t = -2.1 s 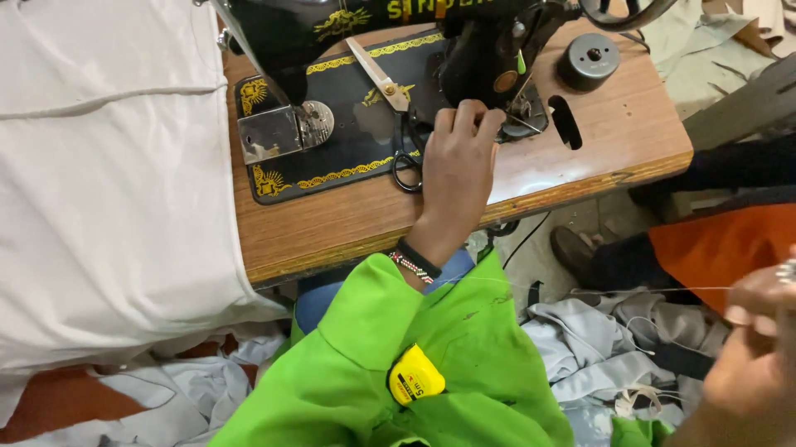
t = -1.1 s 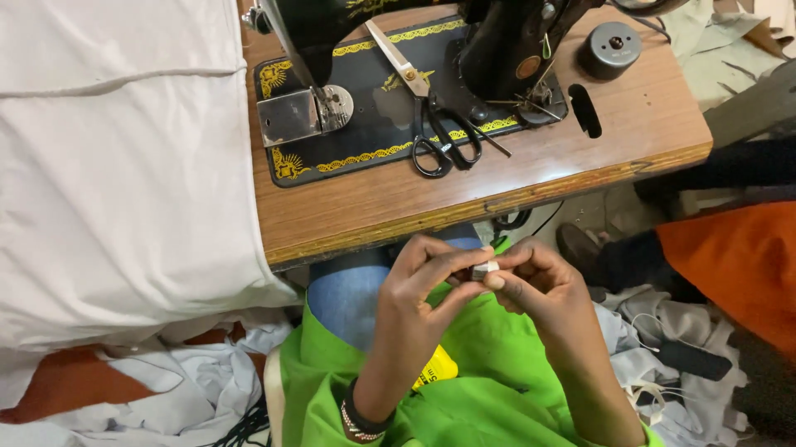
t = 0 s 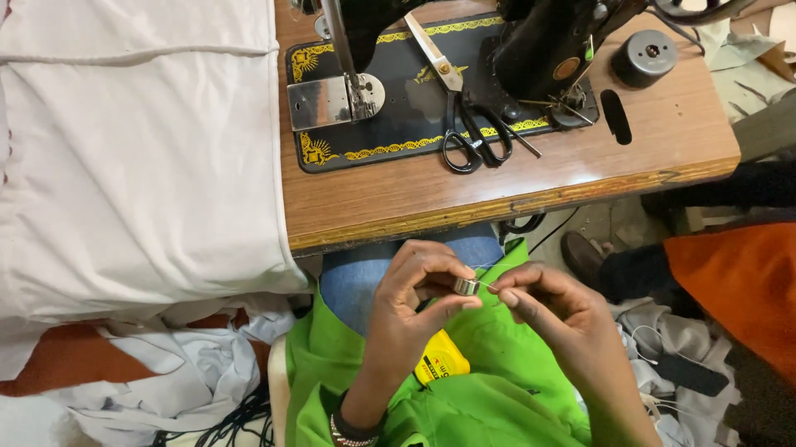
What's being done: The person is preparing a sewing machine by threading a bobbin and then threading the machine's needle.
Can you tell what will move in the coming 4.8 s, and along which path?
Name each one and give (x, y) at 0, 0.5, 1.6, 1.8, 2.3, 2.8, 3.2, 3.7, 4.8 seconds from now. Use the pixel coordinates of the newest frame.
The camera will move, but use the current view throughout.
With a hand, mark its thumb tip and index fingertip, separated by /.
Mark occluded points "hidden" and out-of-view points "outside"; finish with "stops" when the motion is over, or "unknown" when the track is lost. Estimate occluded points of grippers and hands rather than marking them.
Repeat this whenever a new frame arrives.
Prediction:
black-handled scissors: (454, 91) (454, 91) (454, 91) (454, 91) (454, 91) (454, 91) (451, 92) (519, 294) (496, 321)
metal bobbin case: (466, 287) (477, 295) (472, 294) (483, 300) (490, 308) (405, 267) (382, 248) (367, 170) (382, 152)
white thread strand: (485, 286) (496, 303) (480, 312) (486, 327) (516, 318) (459, 270) (448, 267) (430, 213) (480, 263)
left hand: (481, 300)/(472, 278) (472, 299)/(479, 284) (463, 294)/(473, 286) (473, 297)/(484, 292) (480, 305)/(493, 295) (416, 276)/(419, 252) (392, 254)/(393, 231) (372, 176)/(376, 154) (397, 157)/(398, 134)
right hand: (505, 295)/(495, 293) (531, 317)/(505, 313) (499, 331)/(471, 329) (503, 342)/(483, 350) (547, 324)/(524, 333) (482, 170)/(487, 145) (453, 142)/(471, 136) (584, 359)/(535, 384) (553, 367)/(523, 399)

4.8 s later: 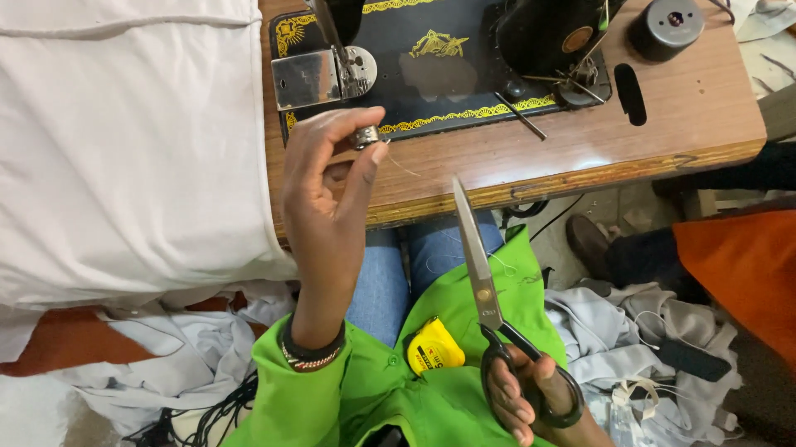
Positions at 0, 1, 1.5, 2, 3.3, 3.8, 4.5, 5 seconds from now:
black-handled scissors: (490, 317) (570, 267) (564, 251) (461, 189) (446, 85) stops
metal bobbin case: (366, 137) (423, 54) (426, 39) stops
empty metal bobbin: hidden hidden hidden hidden hidden hidden (531, 291) (507, 327)
white thread strand: (463, 261) (463, 261) (480, 249) hidden (609, 230) (652, 249) (536, 292) (515, 320)
left hand: (379, 144)/(379, 118) (412, 62)/(423, 51) (440, 243)/(443, 241) (434, 229)/(422, 230) (596, 145)/(584, 141) (590, 79)/(580, 57) (526, 291)/(543, 283) (498, 323)/(501, 321)
right hand: (548, 364)/(516, 396) (583, 328)/(544, 329) (563, 310)/(541, 298) (463, 226)/(470, 250) (608, 251)/(610, 249) (654, 270)/(650, 271) (546, 302)/(544, 300) (519, 327)/(520, 327)

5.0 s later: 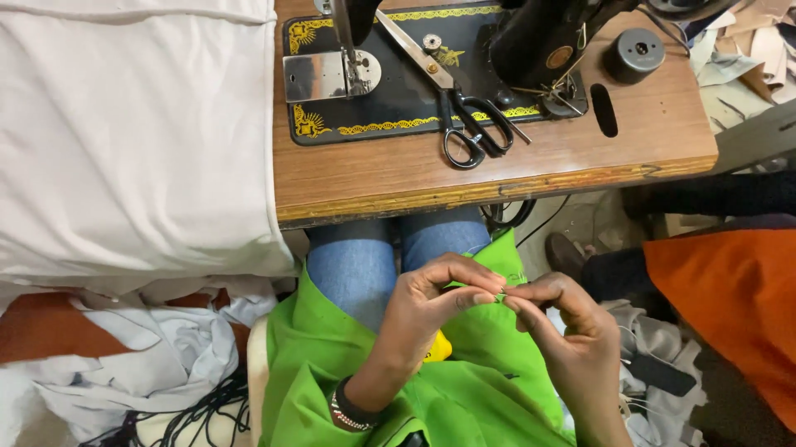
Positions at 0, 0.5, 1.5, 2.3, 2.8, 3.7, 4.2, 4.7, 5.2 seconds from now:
empty metal bobbin: (500, 297) (487, 307) (483, 290) (460, 287) (465, 292) (448, 284) (447, 286) (447, 288) (452, 293)
white thread strand: (506, 296) hidden hidden hidden hidden (456, 291) (456, 294) (457, 298) hidden
left hand: (492, 293)/(494, 292) (476, 301)/(483, 305) (476, 291)/(478, 290) (449, 284)/(458, 290) (456, 289)/(463, 289) (437, 277)/(441, 280) (455, 295)/(458, 293) (432, 282)/(439, 291) (452, 289)/(457, 289)
right hand: (510, 302)/(510, 302) (479, 292)/(477, 294) (485, 284)/(483, 283) (461, 278)/(459, 280) (463, 271)/(463, 275) (458, 296)/(457, 297) (454, 278)/(453, 280) (456, 307)/(456, 306) (462, 282)/(463, 280)

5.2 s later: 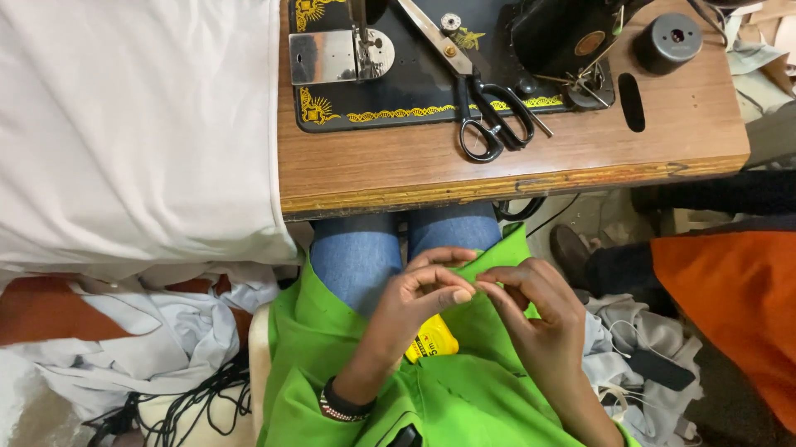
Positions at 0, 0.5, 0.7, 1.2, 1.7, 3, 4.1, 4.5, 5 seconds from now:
empty metal bobbin: (467, 295) (472, 300) (471, 299) (470, 295) (460, 276) (458, 286) (448, 280) (486, 275) (695, 150)
thin metal rod: (537, 122) (537, 122) (537, 122) (537, 122) (537, 122) (542, 122) (485, 285) (487, 273) (607, 142)
white thread strand: hidden hidden hidden hidden (470, 284) (480, 249) hidden hidden (659, 187)
left hand: (467, 290)/(471, 290) (460, 289)/(468, 297) (472, 293)/(476, 295) (458, 288)/(468, 291) (451, 274)/(457, 276) (452, 275)/(452, 280) (436, 269)/(445, 269) (474, 266)/(481, 264) (648, 228)/(619, 238)
right hand: (479, 284)/(479, 281) (470, 298)/(469, 295) (478, 280)/(478, 280) (474, 293)/(472, 294) (477, 291)/(475, 289) (544, 148)/(543, 130) (509, 295)/(496, 284) (502, 290)/(501, 278) (704, 149)/(698, 156)

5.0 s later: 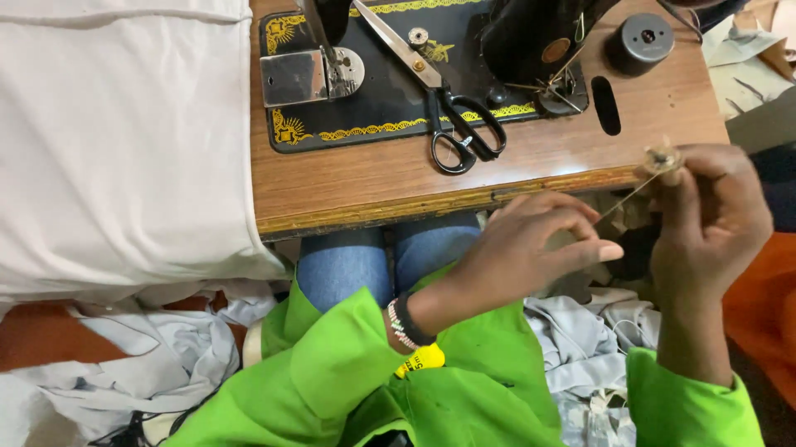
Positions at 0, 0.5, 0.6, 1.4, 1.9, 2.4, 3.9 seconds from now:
empty metal bobbin: (660, 159) (705, 20) (688, 24) (713, 16) (719, 18) (710, 20) (704, 22)
thin metal rod: (571, 155) (689, 12) (671, 16) (697, 2) (697, 5) (685, 8) (684, 12)
white thread strand: (626, 199) (681, 69) (671, 83) (677, 81) (683, 81) (677, 83) (685, 84)
left hand: (611, 244)/(589, 251) (655, 115)/(654, 133) (651, 129)/(653, 145) (643, 138)/(642, 158) (640, 143)/(641, 161) (636, 141)/(639, 161) (651, 145)/(654, 170)
right hand: (669, 158)/(664, 165) (742, 21)/(718, 30) (733, 22)/(709, 35) (731, 11)/(713, 25) (739, 18)/(709, 26) (723, 16)/(698, 20) (739, 15)/(713, 45)

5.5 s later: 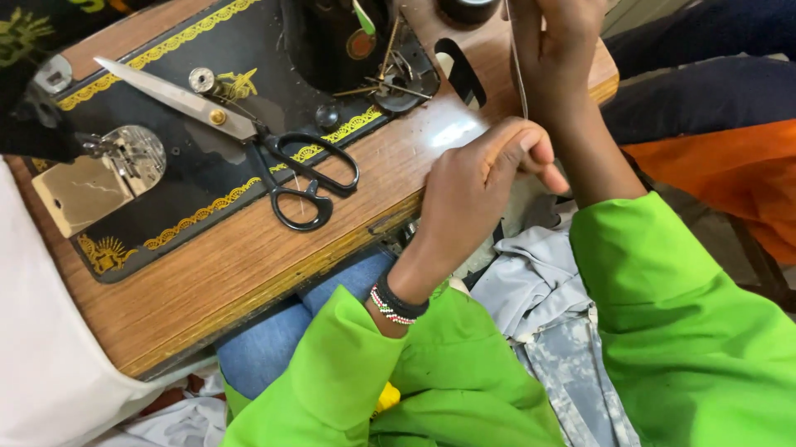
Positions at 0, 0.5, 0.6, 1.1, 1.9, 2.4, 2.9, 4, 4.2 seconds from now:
white thread strand: (516, 62) (533, 79) (528, 72) (539, 69) (548, 62) stops
left hand: (527, 133)/(539, 163) (570, 118)/(591, 153) (562, 109)/(590, 149) (565, 167)/(593, 202) (574, 162)/(603, 196) (570, 168)/(598, 202) (560, 162)/(588, 197) (560, 167)/(593, 202) (562, 166)/(593, 203)

